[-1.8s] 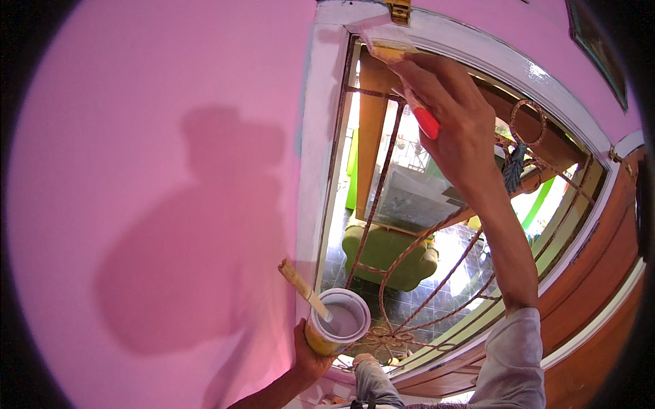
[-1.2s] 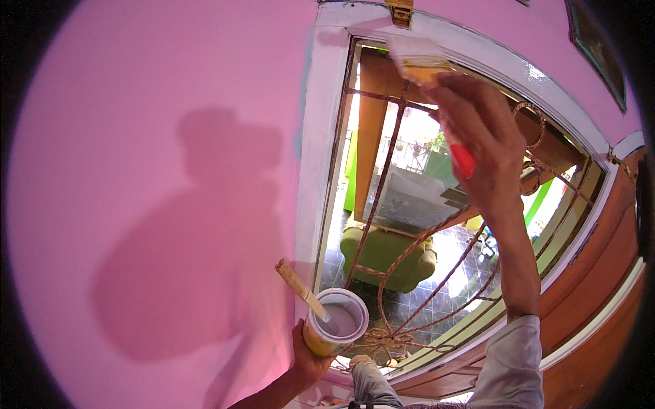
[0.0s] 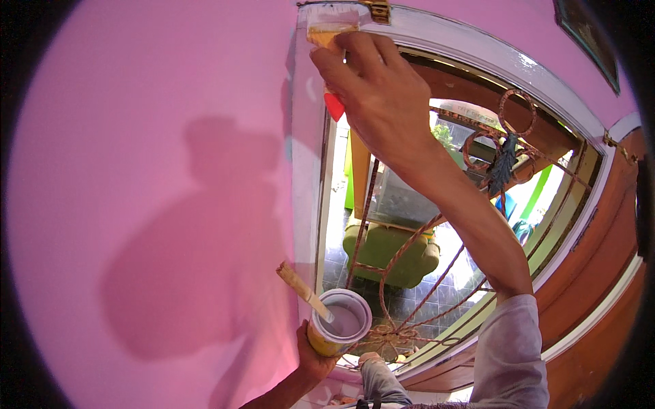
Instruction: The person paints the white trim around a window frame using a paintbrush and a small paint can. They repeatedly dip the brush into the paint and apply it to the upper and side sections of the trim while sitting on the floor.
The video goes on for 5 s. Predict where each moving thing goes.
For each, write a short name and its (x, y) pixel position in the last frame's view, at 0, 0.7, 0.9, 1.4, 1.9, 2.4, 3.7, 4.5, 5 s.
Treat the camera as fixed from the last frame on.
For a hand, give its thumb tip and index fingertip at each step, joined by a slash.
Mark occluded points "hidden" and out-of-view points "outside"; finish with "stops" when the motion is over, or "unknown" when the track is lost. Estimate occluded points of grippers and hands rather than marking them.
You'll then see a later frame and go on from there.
paintbrush with red-tipped wooden handle: (330, 43) (499, 53) (444, 52) (439, 55) (450, 60) (413, 44) (468, 40) (526, 74) (531, 79)
small yellow paint can with stir stick: (339, 323) (335, 323) (334, 324) (333, 323) (333, 323) (335, 323) (331, 325) (332, 324) (322, 323)
right hand: (337, 81)/(319, 57) (497, 67)/(496, 40) (447, 83)/(440, 54) (440, 86)/(434, 58) (450, 94)/(445, 63) (415, 78)/(405, 47) (483, 37)/(478, 48) (529, 65)/(528, 60) (538, 82)/(530, 84)

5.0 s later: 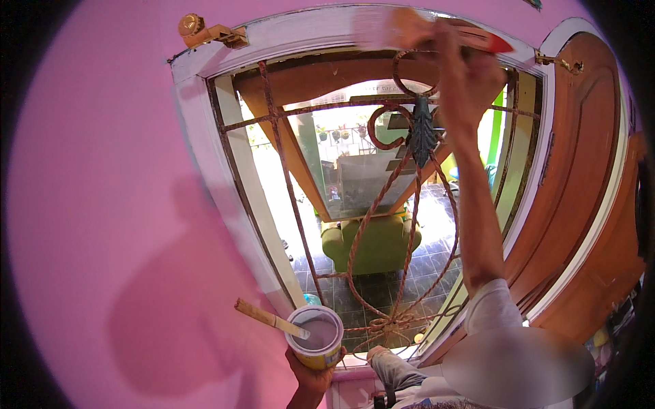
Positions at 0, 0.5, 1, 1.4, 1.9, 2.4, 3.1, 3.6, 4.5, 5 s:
paintbrush with red-tipped wooden handle: (425, 31) (472, 45) (290, 145) (231, 144) (249, 187) (239, 165) (250, 157) (314, 296) (346, 293) (348, 292)
small yellow paint can with stir stick: (314, 337) (308, 343) (326, 334) (331, 332) (332, 332) (332, 333) (331, 332) (328, 333) stops
right hand: (432, 31)/(426, 37) (479, 44)/(495, 41) (302, 153)/(299, 130) (236, 150)/(232, 139) (249, 186)/(256, 179) (247, 174)/(247, 161) (256, 168)/(251, 153) (308, 290)/(312, 284) (347, 277)/(348, 273) (369, 281)/(362, 278)

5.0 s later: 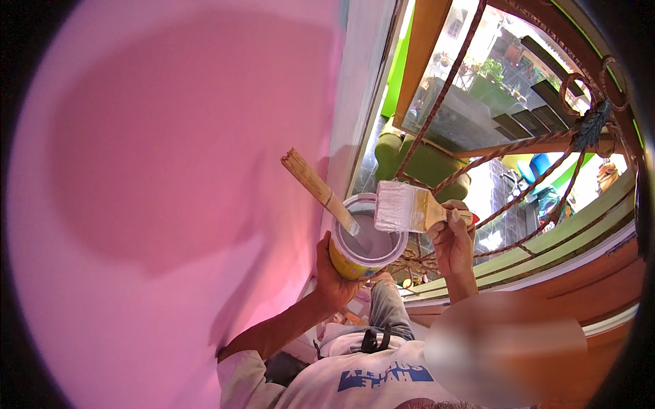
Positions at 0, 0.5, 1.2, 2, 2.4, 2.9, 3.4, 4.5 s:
paintbrush with red-tipped wooden handle: (424, 210) (414, 110) (426, 42) outside (382, 94) (376, 67) outside outside
right hand: (453, 211)/(446, 203) (420, 139)/(430, 122) (432, 69)/(439, 52) (459, 19)/(463, 4) (389, 95)/(393, 77) (381, 88)/(374, 68) outside outside

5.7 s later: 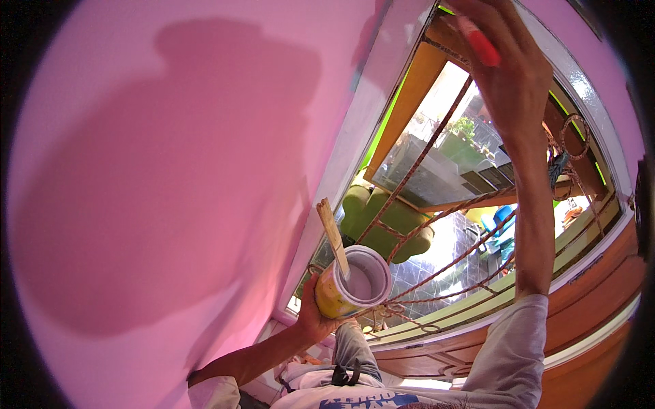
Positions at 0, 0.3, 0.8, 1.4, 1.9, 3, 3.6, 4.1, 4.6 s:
paintbrush with red-tipped wooden handle: (461, 22) (401, 74) (447, 15) (472, 168) (437, 249) (400, 267) (378, 269) (367, 279) (383, 275)
small yellow paint can with stir stick: (353, 282) (352, 282) (351, 282) (349, 291) (334, 294) (308, 286) (300, 282) (299, 287) (307, 285)
left hand: (314, 273)/(345, 271) (313, 272)/(342, 269) (313, 271)/(344, 270) (316, 278)/(342, 277) (312, 287)/(332, 281) (291, 285)/(312, 277) (289, 280)/(308, 273) (288, 284)/(307, 280) (293, 277)/(314, 275)
right hand: (454, 26)/(453, 4) (408, 112)/(391, 87) (436, 30)/(436, 6) (501, 176)/(496, 166) (458, 248)/(451, 234) (409, 276)/(415, 265) (382, 274)/(392, 267) (369, 287)/(380, 278) (382, 283)/(393, 274)

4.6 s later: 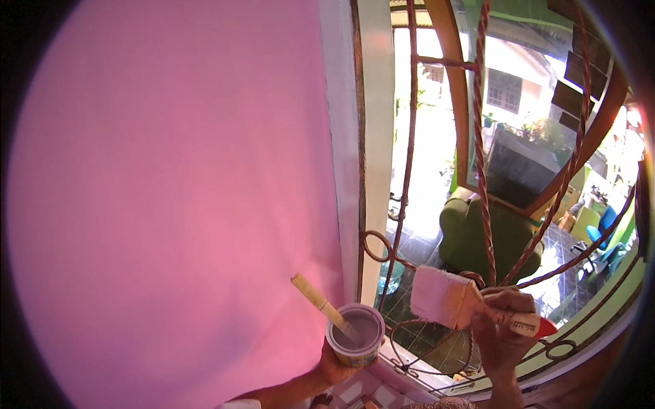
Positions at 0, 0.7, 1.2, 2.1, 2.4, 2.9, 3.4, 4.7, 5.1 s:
paintbrush with red-tipped wooden handle: (471, 305) outside outside outside outside outside (398, 11) (416, 40) (414, 22)
small yellow paint can with stir stick: (355, 334) (381, 349) (385, 361) (386, 364) (387, 363) (387, 364) (385, 365) stops
left hand: (333, 322)/(369, 320) (350, 338)/(379, 335) (361, 349)/(392, 353) (359, 352)/(389, 354) (361, 351)/(391, 354) (358, 352)/(390, 356) stops
right hand: (468, 323)/(490, 300) outside outside outside outside outside (391, 13)/(411, 7) (409, 44)/(427, 35) (413, 13)/(427, 13)

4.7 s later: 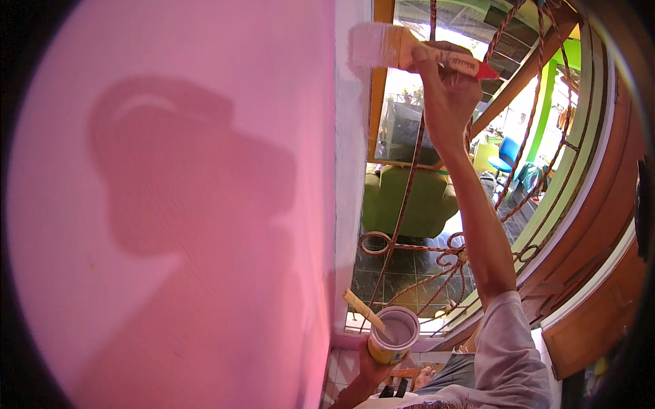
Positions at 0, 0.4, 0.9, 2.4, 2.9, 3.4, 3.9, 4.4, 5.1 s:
paintbrush with red-tipped wooden handle: (411, 51) (412, 35) outside outside outside (391, 19) (371, 107) (434, 68) (405, 105)
right hand: (409, 56)/(419, 47) (419, 30)/(422, 28) outside outside outside outside (385, 109)/(377, 95) (431, 78)/(447, 60) (402, 120)/(410, 99)

